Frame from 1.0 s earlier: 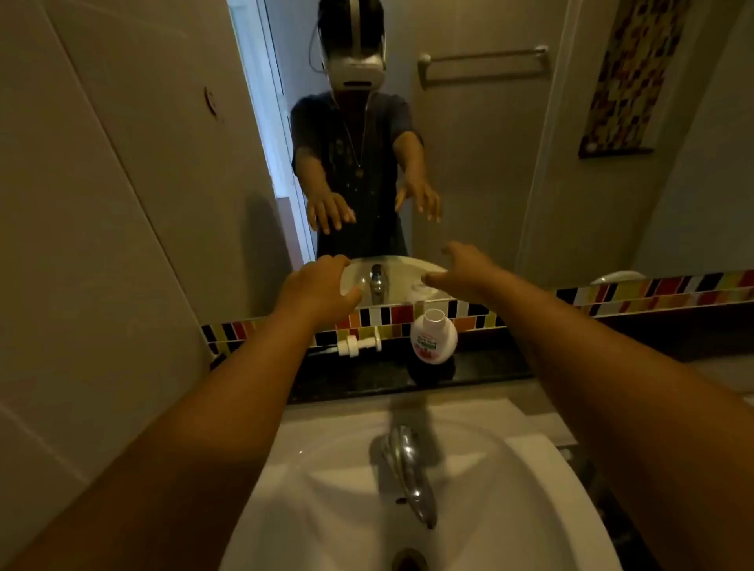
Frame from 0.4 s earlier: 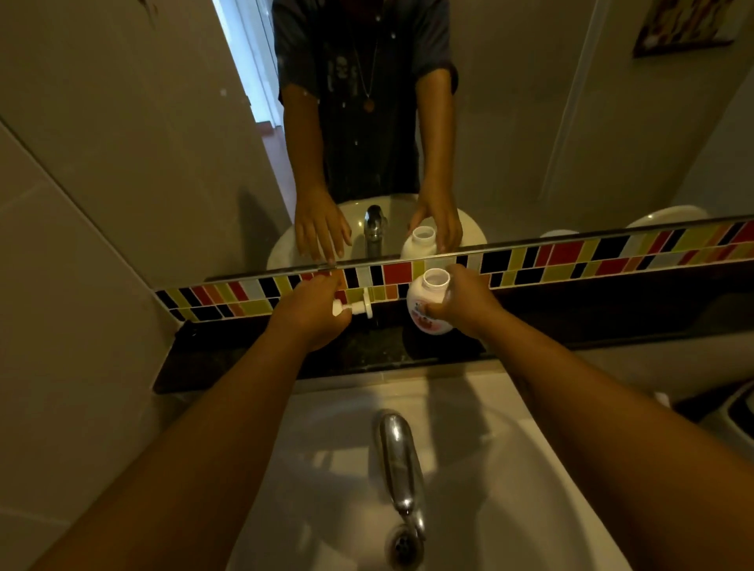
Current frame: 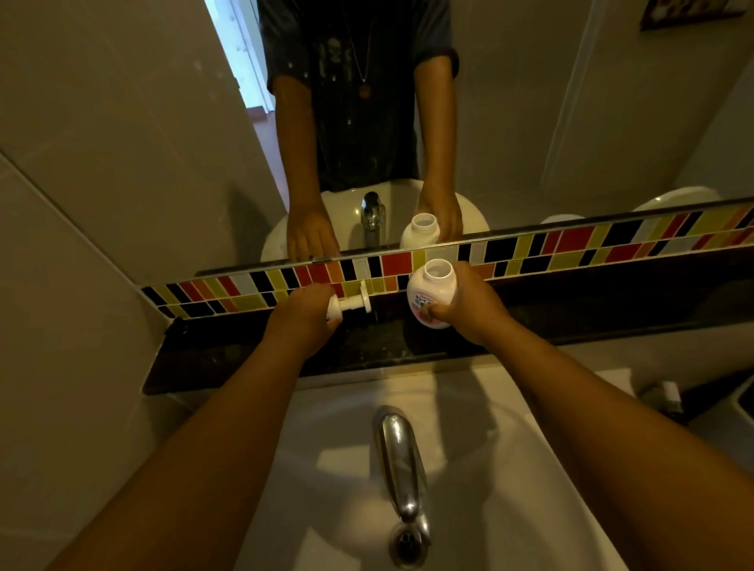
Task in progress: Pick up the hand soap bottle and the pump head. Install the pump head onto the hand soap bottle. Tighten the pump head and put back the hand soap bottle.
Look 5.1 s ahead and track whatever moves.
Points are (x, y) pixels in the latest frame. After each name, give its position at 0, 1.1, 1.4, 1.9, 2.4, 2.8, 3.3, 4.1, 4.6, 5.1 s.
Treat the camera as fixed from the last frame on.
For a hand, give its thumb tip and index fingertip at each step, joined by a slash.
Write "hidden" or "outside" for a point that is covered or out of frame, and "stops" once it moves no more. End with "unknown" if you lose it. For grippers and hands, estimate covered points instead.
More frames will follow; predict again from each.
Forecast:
white hand soap bottle: (432, 297) (433, 297) (433, 297) (434, 298) (434, 300) (428, 304) (418, 309) (406, 311) stops
white pump head: (348, 304) (411, 189) (422, 218) (440, 241) (439, 256) (425, 260) (414, 265) (403, 268) stops
left hand: (343, 322)/(334, 301) (414, 205)/(408, 195) (427, 242)/(418, 223) (439, 263)/(430, 238) (436, 277)/(431, 247) (426, 287)/(420, 253) (414, 320)/(405, 282) (402, 317)/(394, 284) stops
right hand: (417, 305)/(432, 270) (414, 308)/(432, 274) (414, 307)/(433, 276) (415, 306)/(438, 275) (423, 310)/(439, 273) (421, 318)/(423, 276) (419, 321)/(414, 266) (408, 298)/(418, 270) (403, 304)/(408, 264) (398, 293)/(396, 261)

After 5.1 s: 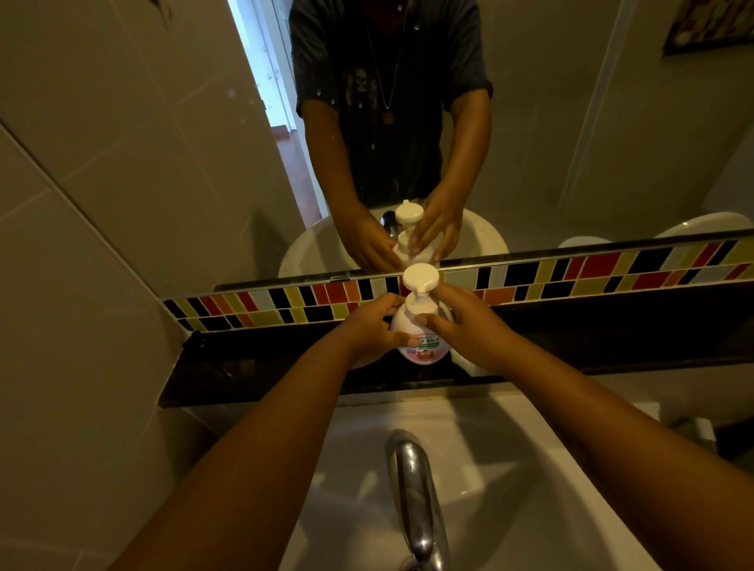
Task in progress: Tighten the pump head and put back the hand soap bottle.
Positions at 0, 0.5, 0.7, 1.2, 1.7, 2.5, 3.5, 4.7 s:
right hand: (417, 316)/(415, 282) (415, 317)/(419, 280) (423, 323)/(428, 292) (423, 320)/(428, 288) (421, 319)/(423, 286) (411, 314)/(420, 293) (427, 296)/(422, 268) (414, 326)/(427, 292)

